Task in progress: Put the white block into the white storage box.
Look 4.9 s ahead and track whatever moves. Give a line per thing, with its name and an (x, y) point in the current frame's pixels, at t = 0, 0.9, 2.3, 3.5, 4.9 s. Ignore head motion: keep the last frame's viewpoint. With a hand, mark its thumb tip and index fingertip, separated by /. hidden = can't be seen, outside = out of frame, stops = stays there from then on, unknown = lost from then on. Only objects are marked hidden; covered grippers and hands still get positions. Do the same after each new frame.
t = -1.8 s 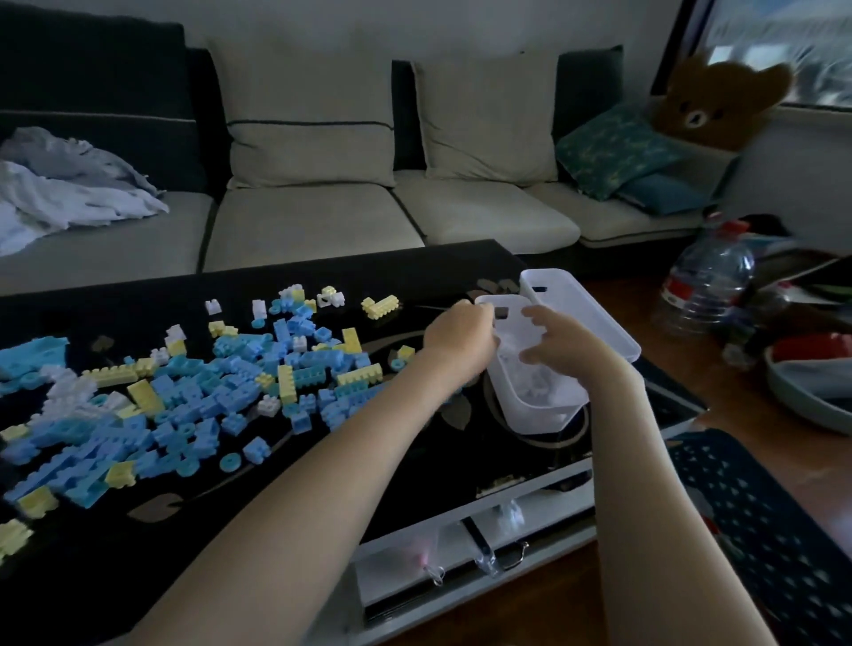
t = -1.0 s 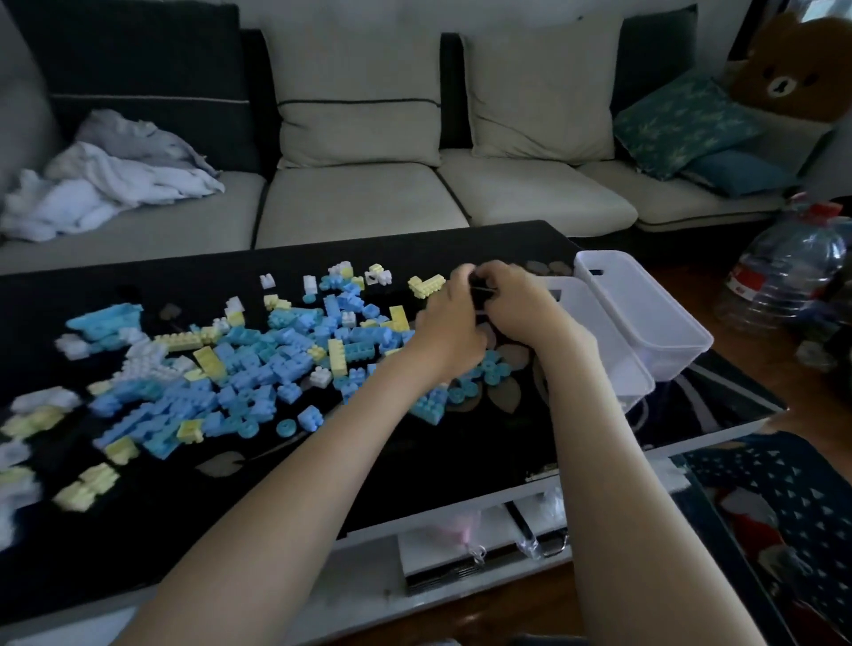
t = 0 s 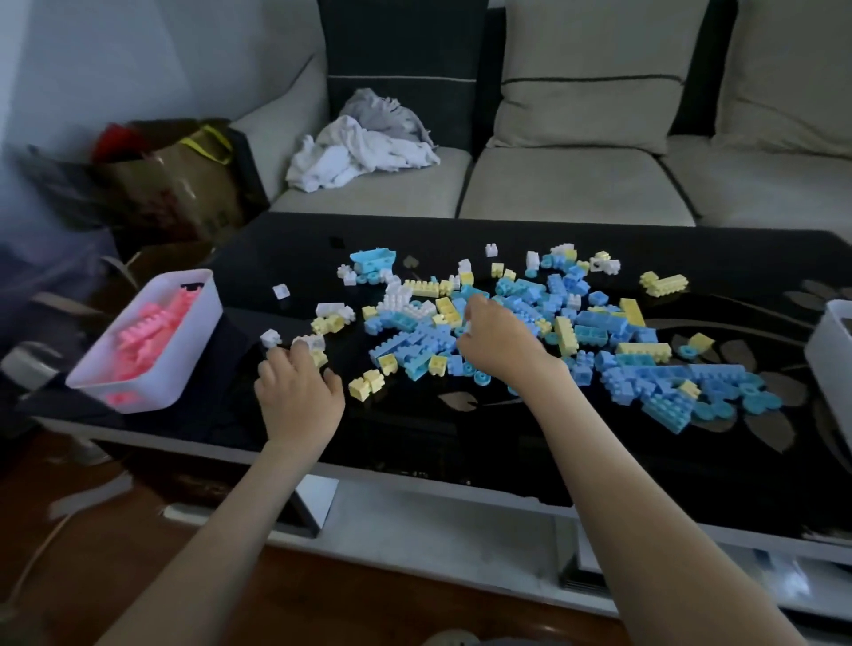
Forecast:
left hand: (325, 385)/(301, 361) (306, 347)/(326, 345) outside (333, 361)/(303, 330) (294, 326)/(297, 321)
right hand: (470, 331)/(466, 311) (444, 349)/(429, 342) outside (361, 372)/(351, 344) (339, 360)/(327, 327)

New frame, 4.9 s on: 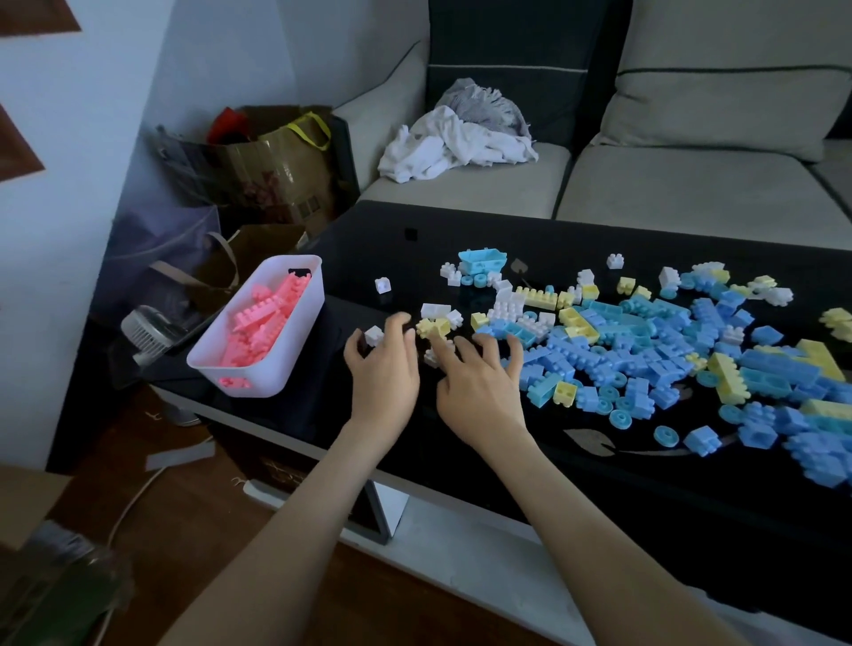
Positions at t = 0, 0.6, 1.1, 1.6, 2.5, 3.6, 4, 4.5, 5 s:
small white block: (374, 336) (377, 335) (455, 294) hidden hidden hidden hidden hidden hidden
handful of white blocks: (433, 357) (448, 345) (524, 315) outside outside hidden hidden hidden hidden
left hand: (409, 329)/(407, 322) (368, 309)/(357, 301) (464, 288)/(458, 300) outside outside outside outside (663, 330)/(665, 331) (510, 301)/(529, 273)
right hand: (449, 372)/(437, 332) (473, 375)/(460, 332) (525, 333)/(519, 304) outside outside outside outside (790, 339)/(763, 314) (764, 341)/(719, 326)

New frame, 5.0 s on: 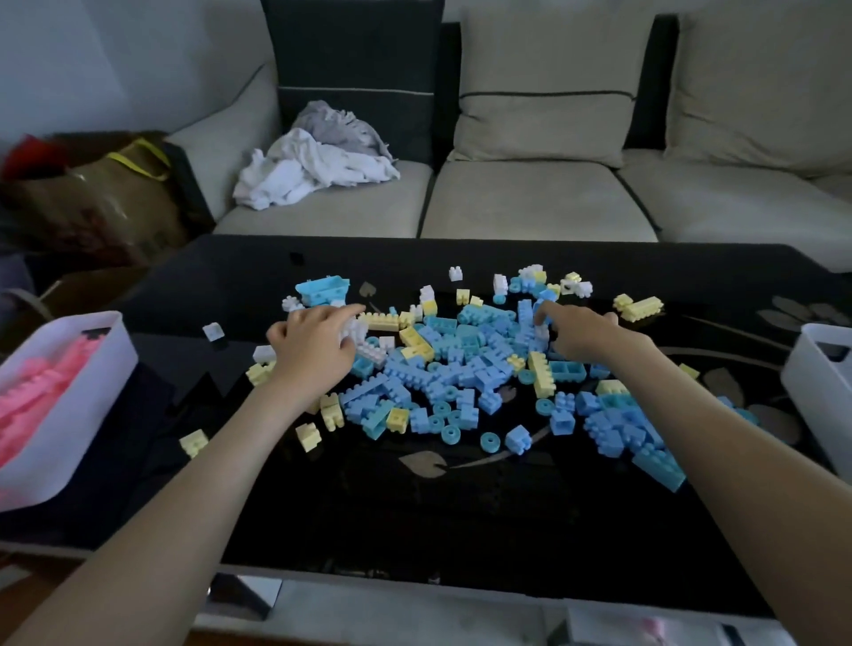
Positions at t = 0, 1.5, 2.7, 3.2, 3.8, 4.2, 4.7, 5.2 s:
cluster of white studded blocks: (354, 330) (359, 345) (755, 346) outside hidden hidden hidden hidden
left hand: (343, 331)/(360, 299) (357, 366)/(360, 351) (765, 338)/(753, 342) outside (549, 346)/(564, 332) (282, 349)/(301, 336) (272, 353)/(270, 324) (286, 369)/(289, 342)
right hand: (568, 333)/(537, 324) (369, 353)/(375, 341) outside/(849, 315) outside (632, 333)/(611, 308) (419, 344)/(401, 320) (385, 345)/(378, 343) (370, 349)/(337, 319)

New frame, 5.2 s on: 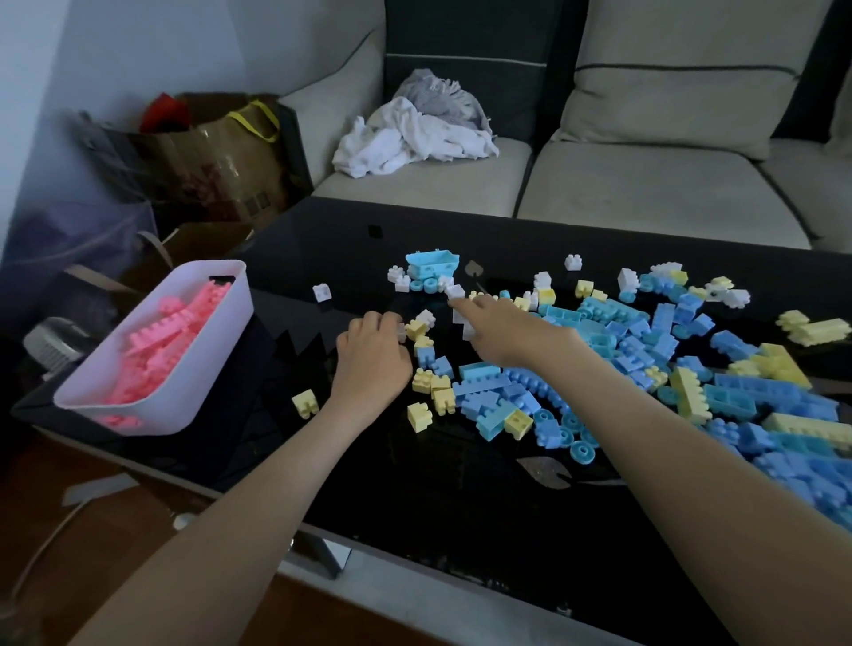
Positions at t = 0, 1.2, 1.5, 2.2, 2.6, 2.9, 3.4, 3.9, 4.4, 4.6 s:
few white blocks: (465, 321) (741, 321) outside hidden hidden hidden hidden hidden hidden hidden
left hand: (393, 341)/(397, 314) (725, 303)/(747, 315) outside outside outside (789, 381)/(781, 312) (412, 322)/(424, 303) (444, 307)/(435, 298) (456, 285)/(460, 276) (462, 296)/(458, 290)
right hand: (480, 333)/(448, 296) (731, 330)/(713, 294) outside outside outside (789, 390)/(781, 340) (516, 356)/(507, 330) (541, 287)/(518, 256) (531, 302)/(511, 296) (533, 305)/(522, 305)

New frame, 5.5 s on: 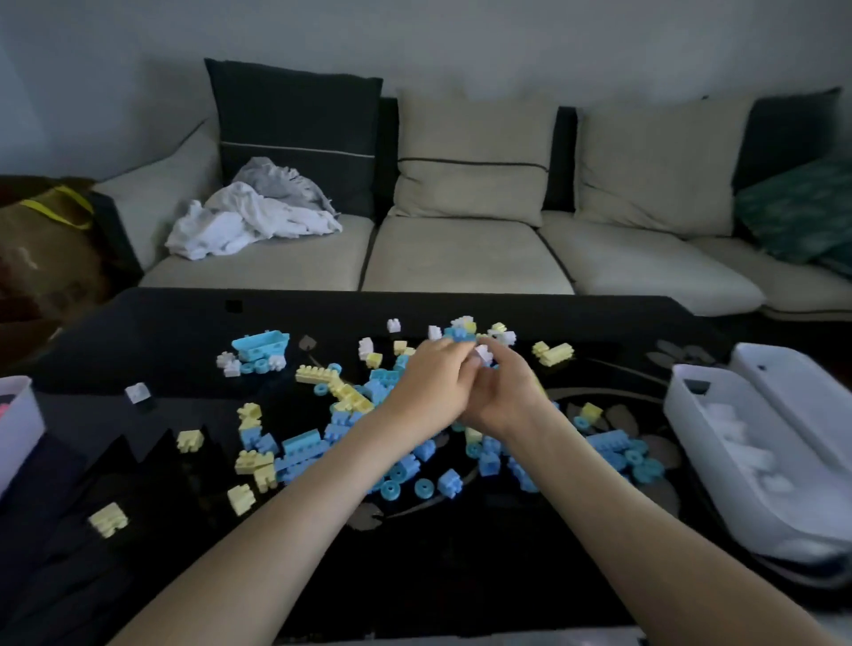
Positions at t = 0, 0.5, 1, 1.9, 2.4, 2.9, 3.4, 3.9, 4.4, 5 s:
turquoise toy car base: (261, 345) (261, 345) (261, 345) (261, 345) (261, 345) (261, 345) (261, 345) (261, 345) (261, 345) (235, 360)
small white block: (483, 354) (668, 389) hidden hidden hidden hidden hidden hidden hidden hidden
left hand: (476, 350)/(480, 344) (653, 400)/(657, 361) (529, 388)/(541, 385) (448, 333)/(446, 332) (455, 334)/(463, 299) (717, 392)/(690, 330) (662, 383)/(657, 358) (205, 370)/(206, 356) (209, 373)/(183, 348) (224, 378)/(225, 352)
right hand: (472, 338)/(436, 344) (645, 375)/(643, 375) (640, 366)/(648, 353) (493, 338)/(494, 331) (531, 336)/(527, 335) (778, 412)/(771, 415) (695, 372)/(695, 328) (374, 398)/(357, 344) (247, 373)/(240, 315) (215, 382)/(218, 355)

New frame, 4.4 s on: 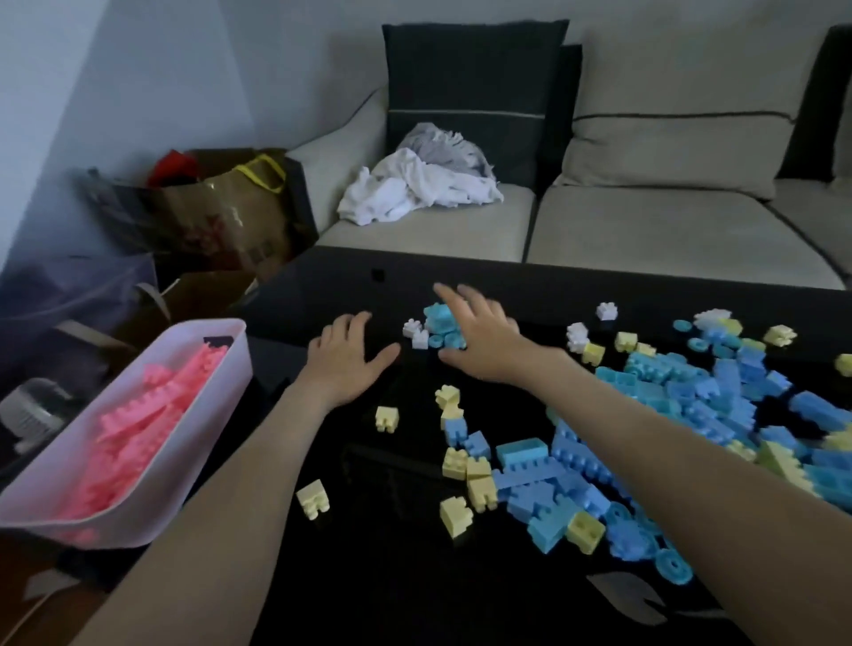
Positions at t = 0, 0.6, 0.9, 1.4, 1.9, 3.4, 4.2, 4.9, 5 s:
turquoise toy car base: (441, 318) (425, 332) (475, 307) (472, 335) stops
small white studded block: (414, 332) (414, 332) (403, 339) (389, 343) (440, 324) hidden hidden hidden hidden
small white block: (470, 342) (470, 342) (470, 342) (465, 362) hidden hidden hidden hidden hidden
left hand: (395, 342)/(370, 311) (412, 351)/(411, 321) (410, 351)/(404, 334) (403, 346)/(399, 328) (447, 323)/(429, 309) outside (563, 349)/(570, 339) (433, 343)/(445, 323) (431, 343)/(441, 329)
right hand: (440, 349)/(437, 279) (407, 354)/(408, 323) (460, 321)/(481, 290) (456, 330)/(445, 323) (532, 326)/(539, 326) outside (755, 402)/(704, 376) (515, 351)/(499, 295) (512, 365)/(492, 310)

